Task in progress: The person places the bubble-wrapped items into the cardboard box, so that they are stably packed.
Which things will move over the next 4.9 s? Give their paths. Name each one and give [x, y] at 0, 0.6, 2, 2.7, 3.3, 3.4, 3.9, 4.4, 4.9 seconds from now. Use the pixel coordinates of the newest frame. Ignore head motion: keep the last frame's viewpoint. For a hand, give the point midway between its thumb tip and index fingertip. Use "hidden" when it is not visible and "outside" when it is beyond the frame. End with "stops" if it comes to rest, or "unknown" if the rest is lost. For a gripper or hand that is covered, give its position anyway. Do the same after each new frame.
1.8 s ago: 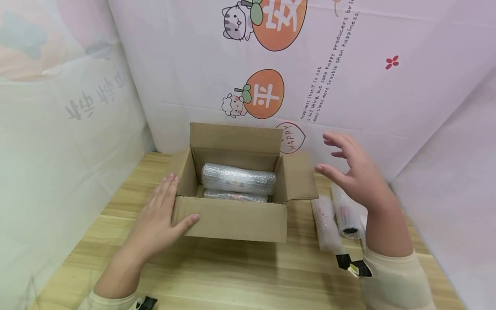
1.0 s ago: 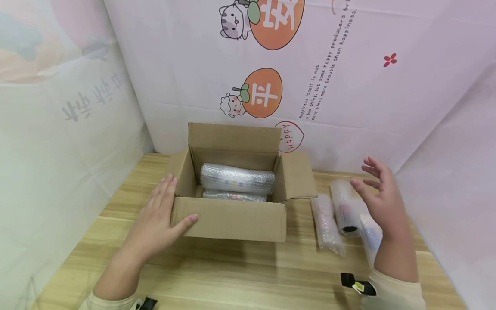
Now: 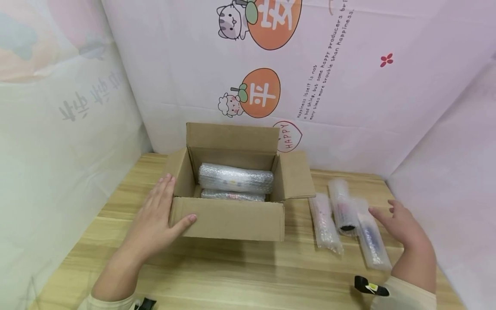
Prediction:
bubble-wrapped blue and white tube: [370, 235] [370, 235] [384, 206] [375, 185] [359, 160] [354, 153] [326, 125] [293, 112] [264, 128]
right hand: [386, 203] [370, 223] [392, 196] [385, 181] [369, 158] [365, 152] [337, 128] [307, 119] [273, 128]

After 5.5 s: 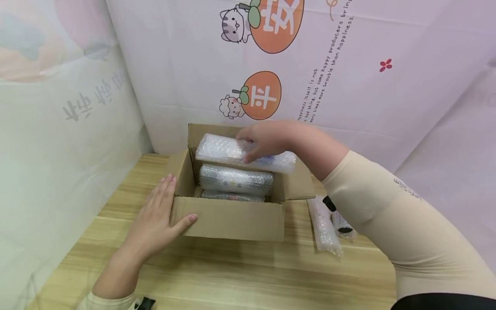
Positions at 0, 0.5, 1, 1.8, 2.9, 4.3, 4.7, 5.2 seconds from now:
bubble-wrapped blue and white tube: [243, 153] [235, 172] [233, 196] stops
bubble-wrapped bottle with black cap: [342, 225] [342, 225] [342, 225] [342, 225] [342, 225] [342, 225] [342, 205] [342, 205]
right hand: [244, 152] [234, 170] [235, 168] [272, 143] [337, 157] [357, 194] [351, 202] [349, 205]

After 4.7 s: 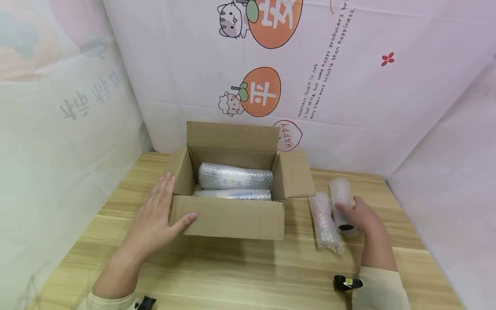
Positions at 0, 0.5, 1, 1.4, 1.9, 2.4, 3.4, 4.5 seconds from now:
bubble-wrapped bottle with black cap: [343, 206] [343, 205] [349, 204] [355, 195] [361, 180] [359, 167] [333, 135] [269, 123]
right hand: [352, 200] [350, 202] [358, 201] [363, 193] [369, 180] [371, 173] [345, 141] [285, 130]

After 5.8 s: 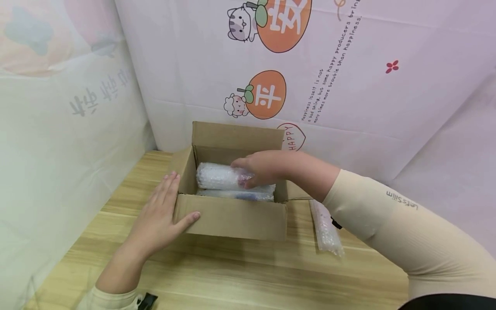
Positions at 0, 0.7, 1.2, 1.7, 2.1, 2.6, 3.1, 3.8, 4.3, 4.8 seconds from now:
right hand: [242, 177] [234, 178] [235, 170] [245, 158] [264, 147] [307, 141] [350, 149] [343, 184] [333, 206] [326, 218]

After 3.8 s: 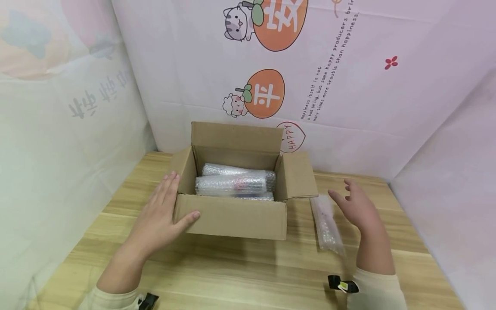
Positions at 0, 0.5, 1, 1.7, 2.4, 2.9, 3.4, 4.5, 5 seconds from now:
bubble-wrapped pale pink tube: [327, 225] [327, 225] [326, 223] [334, 212] [346, 191] [351, 177] [342, 161] [270, 117] [246, 137]
right hand: [343, 182] [334, 204] [327, 217] [338, 200] [354, 183] [358, 173] [350, 161] [277, 118] [248, 137]

